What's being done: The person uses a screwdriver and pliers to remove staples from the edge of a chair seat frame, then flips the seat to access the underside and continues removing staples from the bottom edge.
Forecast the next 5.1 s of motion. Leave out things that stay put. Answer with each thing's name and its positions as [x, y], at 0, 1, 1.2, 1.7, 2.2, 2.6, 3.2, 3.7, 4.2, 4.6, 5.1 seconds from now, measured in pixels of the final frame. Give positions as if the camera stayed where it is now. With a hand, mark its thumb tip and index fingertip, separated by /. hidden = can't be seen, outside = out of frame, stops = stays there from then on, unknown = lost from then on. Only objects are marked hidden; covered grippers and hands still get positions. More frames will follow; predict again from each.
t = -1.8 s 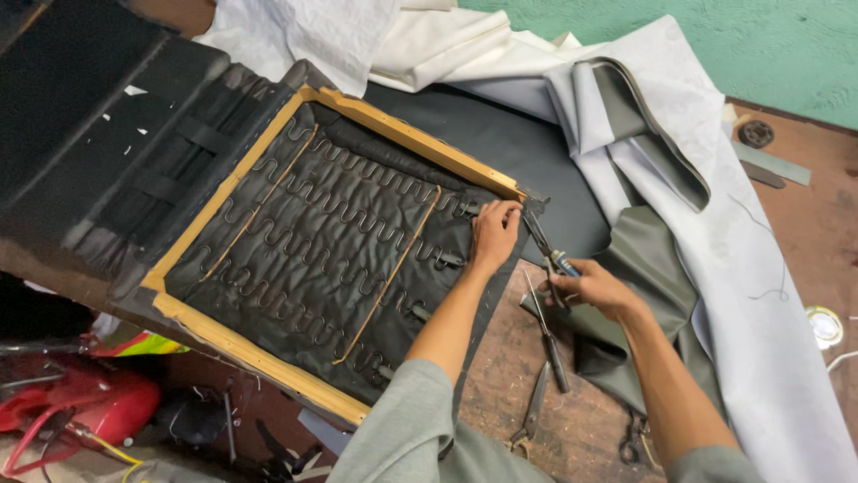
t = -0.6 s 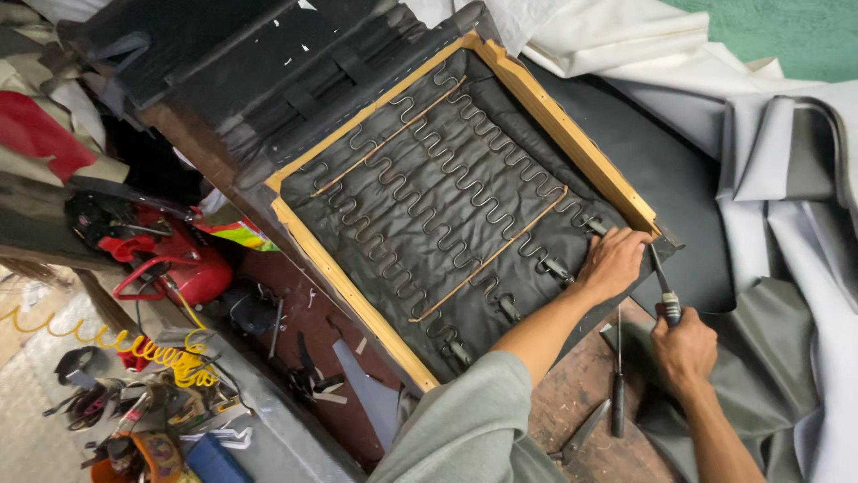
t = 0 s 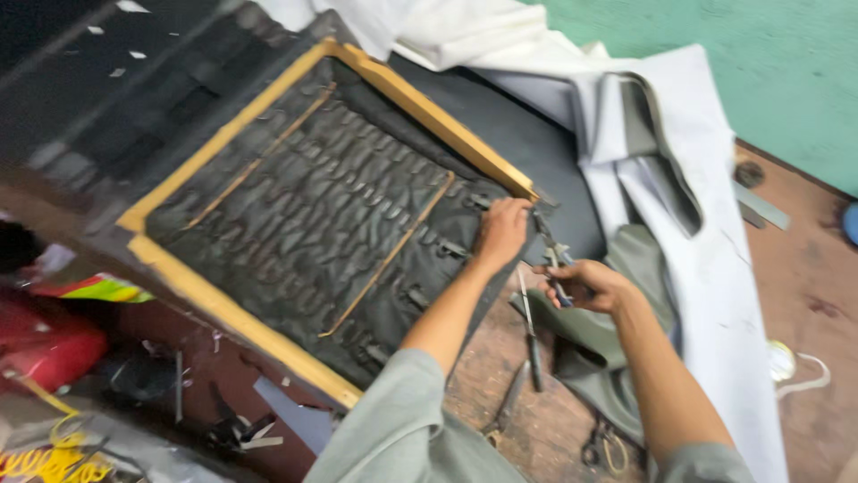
blue-handled long-nose pliers: [554, 254] [516, 337] [512, 367] [555, 270] [557, 262] [548, 267] [544, 267] [554, 263] [549, 335] [553, 355] [556, 278]
left hand: [523, 212]/[528, 206] [520, 208]/[524, 203] [522, 208]/[526, 203] [524, 207]/[528, 203] [523, 207]/[528, 201] [522, 208]/[528, 201] [524, 213]/[518, 208] [515, 209]/[513, 205] [515, 208]/[512, 206] [513, 238]/[509, 223] [512, 241]/[510, 223]
right hand: [551, 269]/[539, 275] [500, 338]/[499, 342] [508, 376]/[503, 372] [553, 295]/[546, 279] [553, 285]/[548, 274] [551, 268]/[541, 277] [558, 265]/[547, 269] [551, 275]/[554, 278] [534, 351]/[532, 350] [542, 379]/[541, 369] [553, 302]/[549, 289]

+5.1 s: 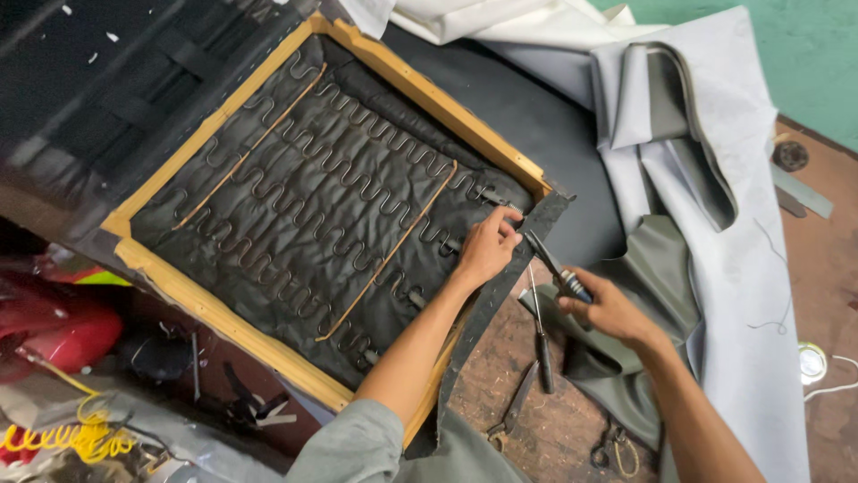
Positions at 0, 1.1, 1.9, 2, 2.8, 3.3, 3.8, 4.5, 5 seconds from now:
blue-handled long-nose pliers: [564, 278] [550, 275] [543, 358] [551, 337] [536, 289] [523, 341] [528, 332] [514, 324] [532, 372]
left hand: [518, 237]/[517, 218] [515, 240]/[511, 223] [515, 249]/[515, 225] [516, 250]/[517, 226] [508, 246]/[514, 222] [510, 247]/[514, 223] [493, 271]/[486, 259] [499, 276]/[496, 268] [490, 272]/[484, 267]
right hand: [560, 303]/[557, 288] [545, 287]/[542, 280] [527, 385]/[526, 359] [533, 362]/[531, 338] [525, 302]/[533, 309] [508, 354]/[511, 340] [515, 352]/[515, 340] [499, 326]/[511, 308] [517, 391]/[518, 377]

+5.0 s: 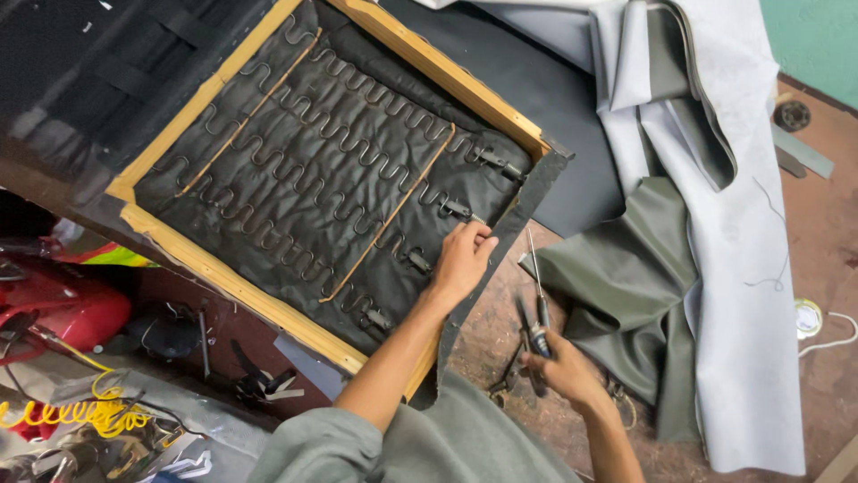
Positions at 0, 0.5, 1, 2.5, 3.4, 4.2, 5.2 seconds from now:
wooden chair seat frame with springs and padded flap: [327, 172] [327, 172] [327, 172] [346, 180] [344, 204] [347, 184] [329, 155]
blue-handled long-nose pliers: [535, 335] [531, 298] [530, 297] [521, 353] [549, 131] [520, 142] [546, 154]
left hand: [493, 238]/[487, 234] [492, 243]/[487, 239] [490, 246]/[488, 242] [477, 336]/[482, 321] [246, 289]/[207, 273] [54, 123]/[37, 145] [85, 30]/[21, 17]
right hand: [520, 353]/[521, 342] [528, 321]/[533, 293] [520, 315]/[526, 297] [511, 366]/[517, 359] [520, 158]/[555, 125] [504, 168]/[530, 133] [523, 174]/[548, 148]

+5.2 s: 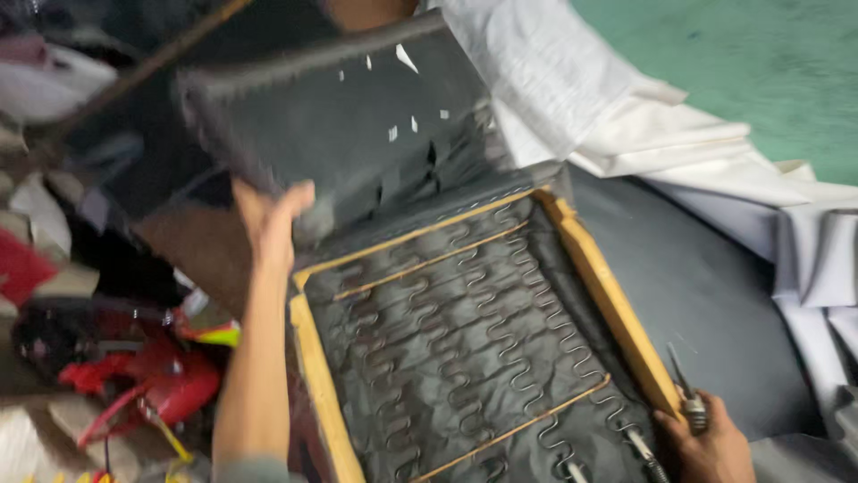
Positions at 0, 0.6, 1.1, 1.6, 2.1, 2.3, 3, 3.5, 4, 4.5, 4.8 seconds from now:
wooden chair seat frame with springs and padded flap: [469, 356] [485, 387] [502, 403] [517, 418] [503, 394] [483, 398] [513, 452] [521, 442] [605, 474] [604, 450] [606, 448]
blue-handled long-nose pliers: [692, 404] [687, 408] [657, 367] [730, 454] outside outside outside outside outside outside outside
left hand: [302, 195]/[254, 169] [272, 357]/[246, 347] [302, 282]/[307, 281] [344, 248]/[347, 233] [458, 166]/[459, 160] [450, 178]/[457, 161] [586, 194]/[638, 141] outside outside outside outside
right hand: [660, 417]/[693, 395] [658, 430]/[689, 399] [640, 393]/[657, 354] [694, 481]/[729, 436] outside outside outside outside outside outside outside

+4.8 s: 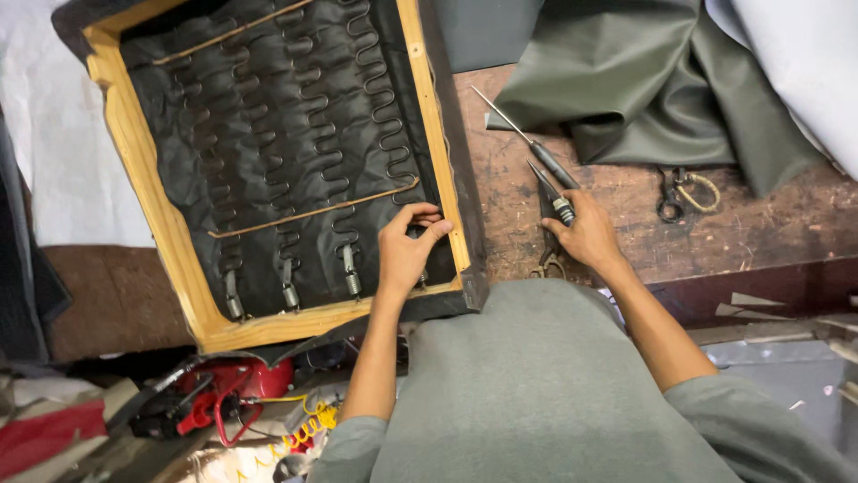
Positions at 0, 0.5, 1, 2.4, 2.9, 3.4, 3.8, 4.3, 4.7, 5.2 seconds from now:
wooden chair seat frame with springs and padded flap: [275, 145] [270, 169] stops
blue-handled long-nose pliers: [560, 205] [560, 209] [572, 204] [815, 314] [793, 294] [798, 297] [806, 314] [815, 333] [822, 348] [827, 292]
long black-handled screwdriver: [530, 141] [530, 141] [530, 141] [693, 265] [680, 257] [682, 262] [666, 255] [660, 253] [600, 219] [589, 172]
left hand: [449, 224]/[436, 210] [406, 227]/[404, 212] [433, 329]/[419, 297] [676, 275]/[675, 264] [664, 288]/[655, 263] [654, 289]/[639, 268] [628, 283]/[615, 263] [630, 264]/[623, 244] [622, 214]/[613, 201] [605, 162]/[593, 168]
right hand: [546, 222]/[565, 194] [550, 224]/[561, 200] [558, 214]/[577, 193] [766, 311]/[801, 288] [735, 294]/[773, 267] [740, 302]/[777, 271] [747, 315]/[783, 279] [740, 327]/[772, 283] [790, 349]/[797, 322] [764, 323]/[806, 295]

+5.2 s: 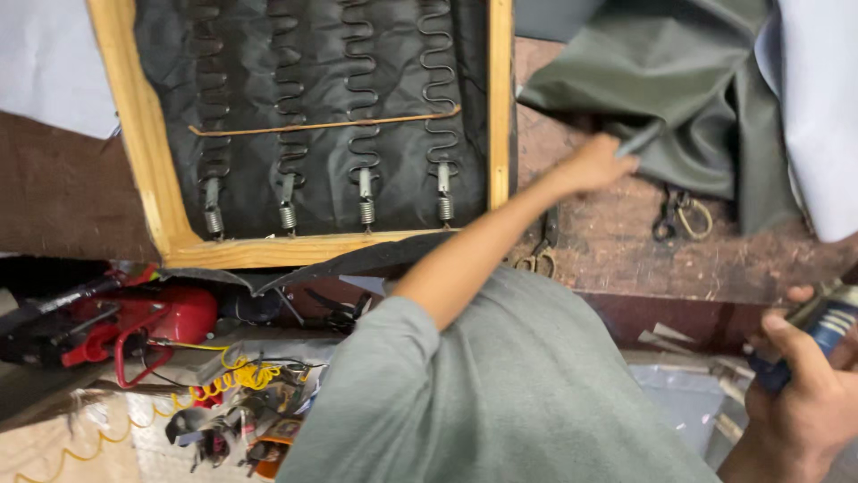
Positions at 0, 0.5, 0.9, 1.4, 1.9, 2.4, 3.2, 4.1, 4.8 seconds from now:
blue-handled long-nose pliers: [831, 311] [787, 288] [777, 284] [802, 325] [822, 357] [838, 383] [833, 343] [819, 330] [824, 318]
long black-handled screwdriver: [590, 172] [595, 135] [596, 145] [633, 258] [645, 244] [570, 227] [648, 256] [648, 253] [652, 260]
left hand: [633, 160]/[617, 165] [649, 124]/[629, 145] [645, 144]/[613, 164] [662, 287]/[663, 283] [667, 262]/[666, 248] [608, 222]/[607, 222] [690, 267]/[680, 248] [691, 264]/[676, 243] [678, 266]/[678, 246]
right hand: [767, 331]/[810, 312] [730, 315]/[816, 268] [718, 312]/[804, 262] [767, 348]/[825, 327] [785, 357]/[818, 341] [793, 373]/[811, 365] [766, 360]/[793, 348] [752, 345]/[825, 317] [748, 338]/[780, 328]

